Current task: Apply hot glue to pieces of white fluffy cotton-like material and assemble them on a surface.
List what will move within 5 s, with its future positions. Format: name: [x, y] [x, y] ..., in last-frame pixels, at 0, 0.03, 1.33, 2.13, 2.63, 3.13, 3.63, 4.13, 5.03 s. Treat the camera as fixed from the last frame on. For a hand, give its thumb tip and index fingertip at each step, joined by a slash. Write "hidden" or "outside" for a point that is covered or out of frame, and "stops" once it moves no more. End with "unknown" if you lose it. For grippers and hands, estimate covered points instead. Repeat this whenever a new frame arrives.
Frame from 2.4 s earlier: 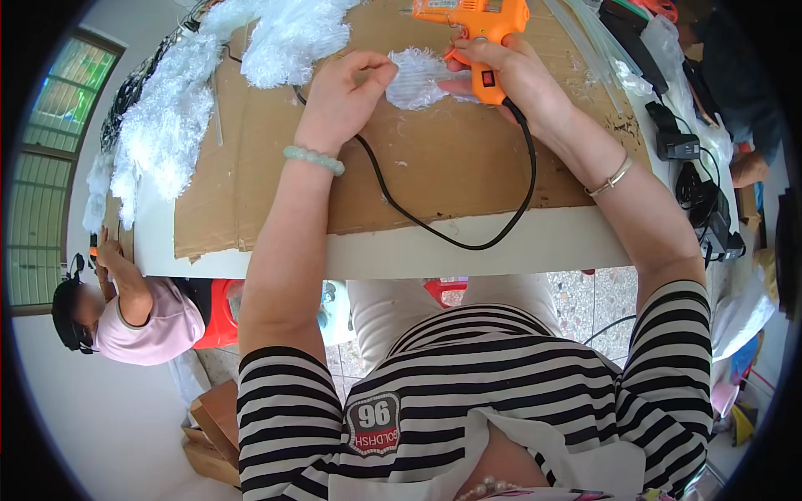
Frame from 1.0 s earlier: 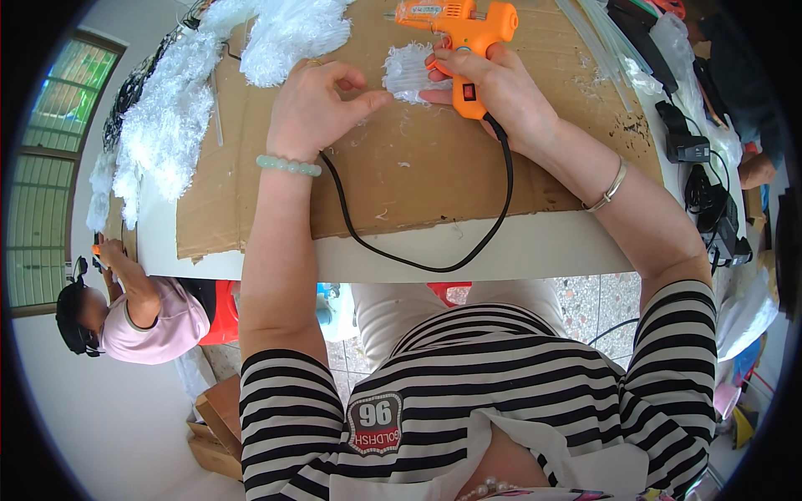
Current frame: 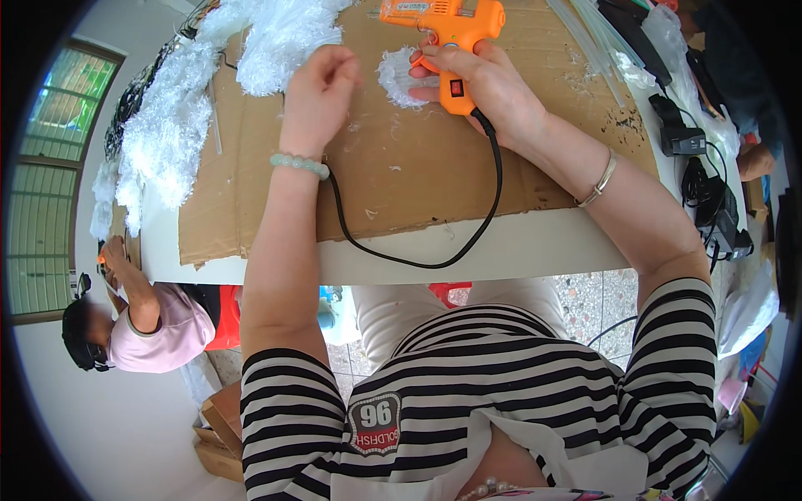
orange hot glue gun: [460, 31] [460, 31] [611, 75] [600, 109] [588, 98] [579, 90] [582, 96] [579, 101] [557, 96]
folded white fluffy fabric piece: [411, 78] [412, 77] [442, 79] [463, 80] [467, 83] [467, 83] [466, 84] [467, 86] [458, 86]
left hand: [357, 65]/[353, 54] [352, 65]/[350, 57] [377, 64]/[370, 64] [448, 84]/[450, 80] [440, 83]/[462, 80] [439, 84]/[462, 79] [439, 83]/[463, 79] [443, 81]/[463, 82] [431, 69]/[457, 63]
right hand: [426, 47]/[419, 49] [425, 48]/[418, 49] [586, 99]/[571, 90] [582, 140]/[575, 122] [564, 123]/[564, 117] [559, 110]/[573, 132] [566, 121]/[572, 131] [562, 130]/[572, 136] [542, 123]/[554, 125]

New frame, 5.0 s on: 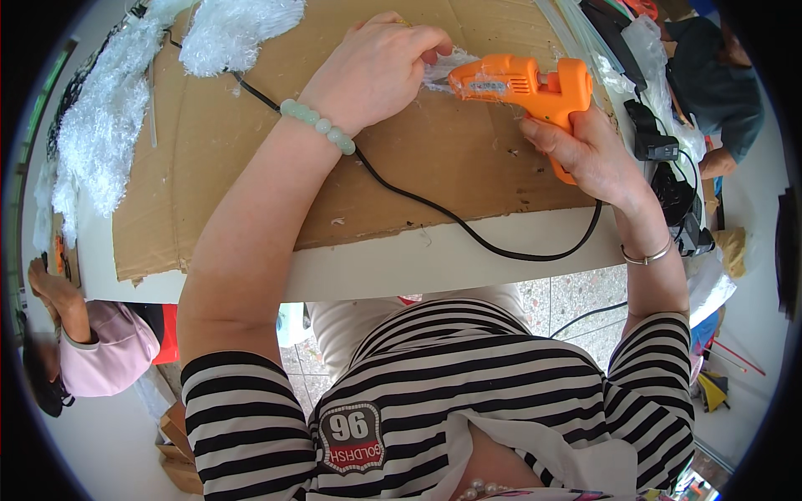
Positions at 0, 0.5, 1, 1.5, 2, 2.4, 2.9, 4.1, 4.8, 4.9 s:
orange hot glue gun: [543, 94] [540, 91] [531, 90] [564, 86] [569, 97] [569, 86] [621, 76] [614, 75] [599, 70] [599, 70]
left hand: [407, 52]/[436, 48] [404, 52]/[435, 51] [404, 51]/[435, 48] [410, 49]/[436, 51] [405, 51]/[433, 52] [409, 54]/[433, 53] [436, 91]/[435, 61] [431, 65]/[423, 55] stops
right hand: [526, 121]/[533, 122] [524, 119]/[528, 121] [514, 119]/[525, 124] [542, 118]/[541, 117] [553, 127]/[550, 115] [550, 115]/[557, 120] [611, 89]/[592, 99] [601, 72]/[577, 74] [584, 65]/[565, 69] [586, 65]/[565, 67]

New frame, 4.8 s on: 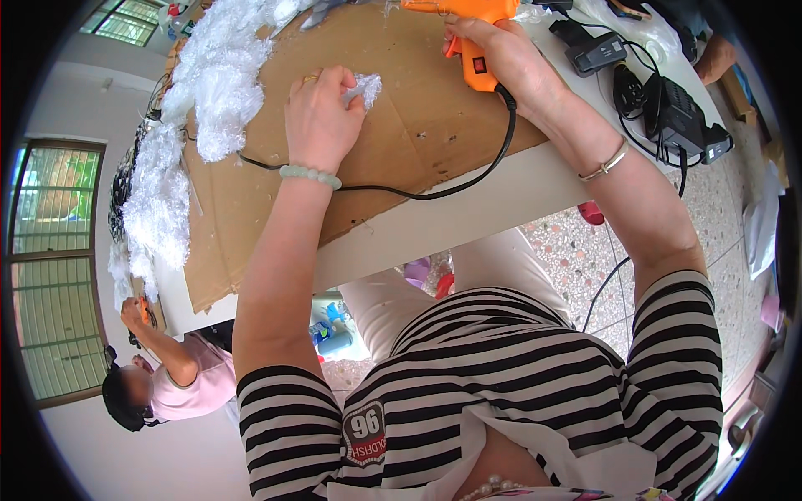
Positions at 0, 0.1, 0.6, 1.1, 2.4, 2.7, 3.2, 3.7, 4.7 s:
folded white fluffy fabric piece: [361, 90] [361, 90] [362, 92] [361, 96] [353, 97] [357, 95] [355, 97] [340, 103] [338, 119]
left hand: [351, 95]/[348, 90] [350, 92]/[348, 85] [357, 83]/[345, 82] [345, 91]/[358, 86] [337, 105]/[346, 98] [355, 102]/[356, 100] [357, 103]/[353, 90] [328, 103]/[326, 88] [290, 104]/[308, 104]

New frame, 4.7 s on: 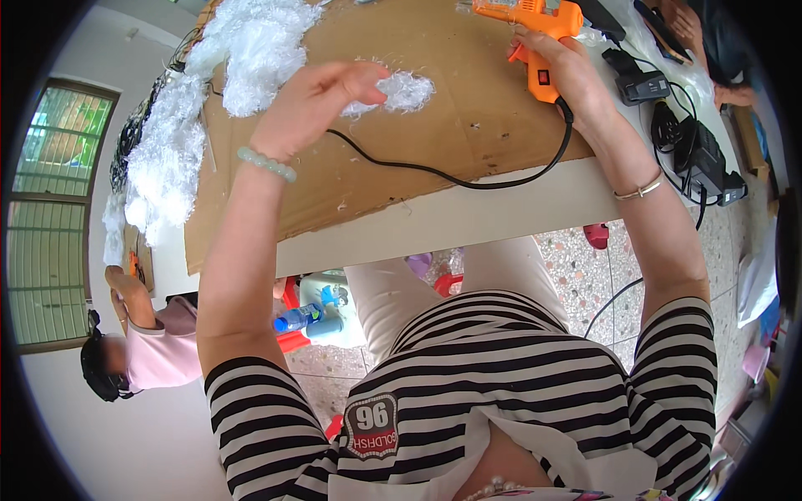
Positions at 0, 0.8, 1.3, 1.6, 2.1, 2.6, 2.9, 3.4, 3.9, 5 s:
orange hot glue gun: [541, 28] [544, 27] [545, 26] [545, 28] [553, 30] [557, 33] [555, 32] [550, 32] [543, 31] [537, 35]
folded white fluffy fabric piece: [391, 93] [396, 89] [397, 87] [377, 93] [137, 203] [158, 193] hidden hidden hidden hidden
left hand: [347, 66]/[362, 72] [384, 90]/[356, 64] [395, 72]/[369, 37] [345, 70]/[345, 53] [135, 172]/[127, 174] [162, 192]/[164, 207] [187, 163]/[172, 173] [197, 169]/[176, 182] [206, 164]/[183, 179] [216, 152]/[185, 162]
right hand: [524, 35]/[512, 49] [535, 32]/[520, 36] [536, 36]/[526, 40] [539, 37]/[529, 41] [548, 40]/[541, 44] [556, 45]/[550, 47] [555, 47]/[549, 48] [548, 47]/[543, 47] [544, 45]/[538, 46] [533, 49]/[527, 51]

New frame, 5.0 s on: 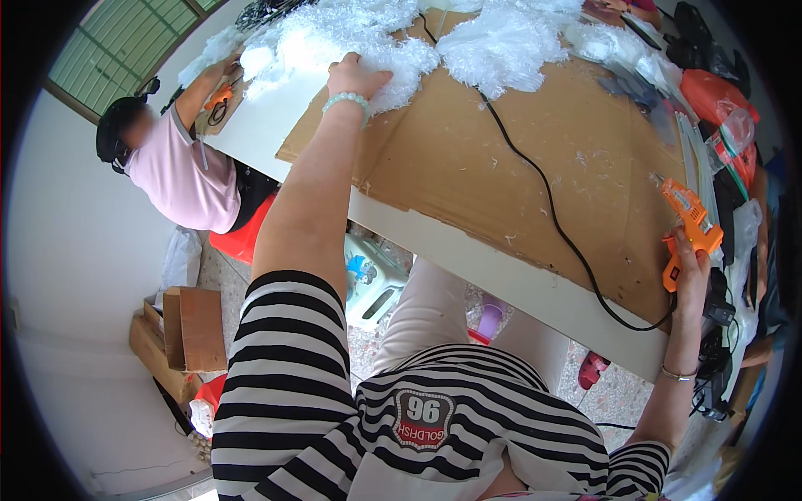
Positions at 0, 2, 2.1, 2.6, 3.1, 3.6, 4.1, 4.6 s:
long pile of white fluffy pieces: [346, 48] [326, 41] stops
left hand: [389, 76]/[350, 59] [309, 90]/[293, 85] [308, 92]/[291, 82] [300, 100]/[289, 87] [298, 68]/[296, 71] [458, 47]/[457, 40] [487, 29]/[464, 15] outside
right hand: [682, 233]/[676, 228] [691, 246]/[688, 241] [689, 243]/[687, 237] [680, 232]/[677, 227] [673, 220]/[664, 221] stops

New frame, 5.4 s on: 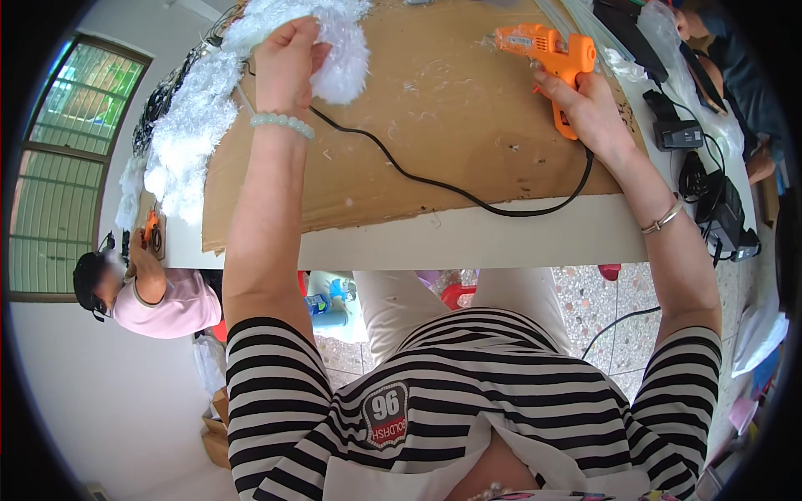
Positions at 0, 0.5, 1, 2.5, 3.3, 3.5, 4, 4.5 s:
orange hot glue gun: [558, 60] [567, 54] [566, 55] [561, 67] [571, 54] stops
flat white ribbed fluffy fabric piece: [336, 60] [417, 107] [416, 106] [431, 99] stops
left hand: [323, 23]/[327, 19] [399, 60]/[402, 51] [384, 81]/[385, 64] [444, 50]/[451, 54] [232, 270]/[237, 261] [238, 295]/[231, 283] [174, 309]/[193, 270] [242, 256]/[187, 229]
right hand: [536, 75]/[542, 93] [541, 65]/[547, 88] [537, 70]/[545, 89] [555, 92]/[535, 80] [565, 71]/[555, 71] [564, 71]/[554, 69] stops

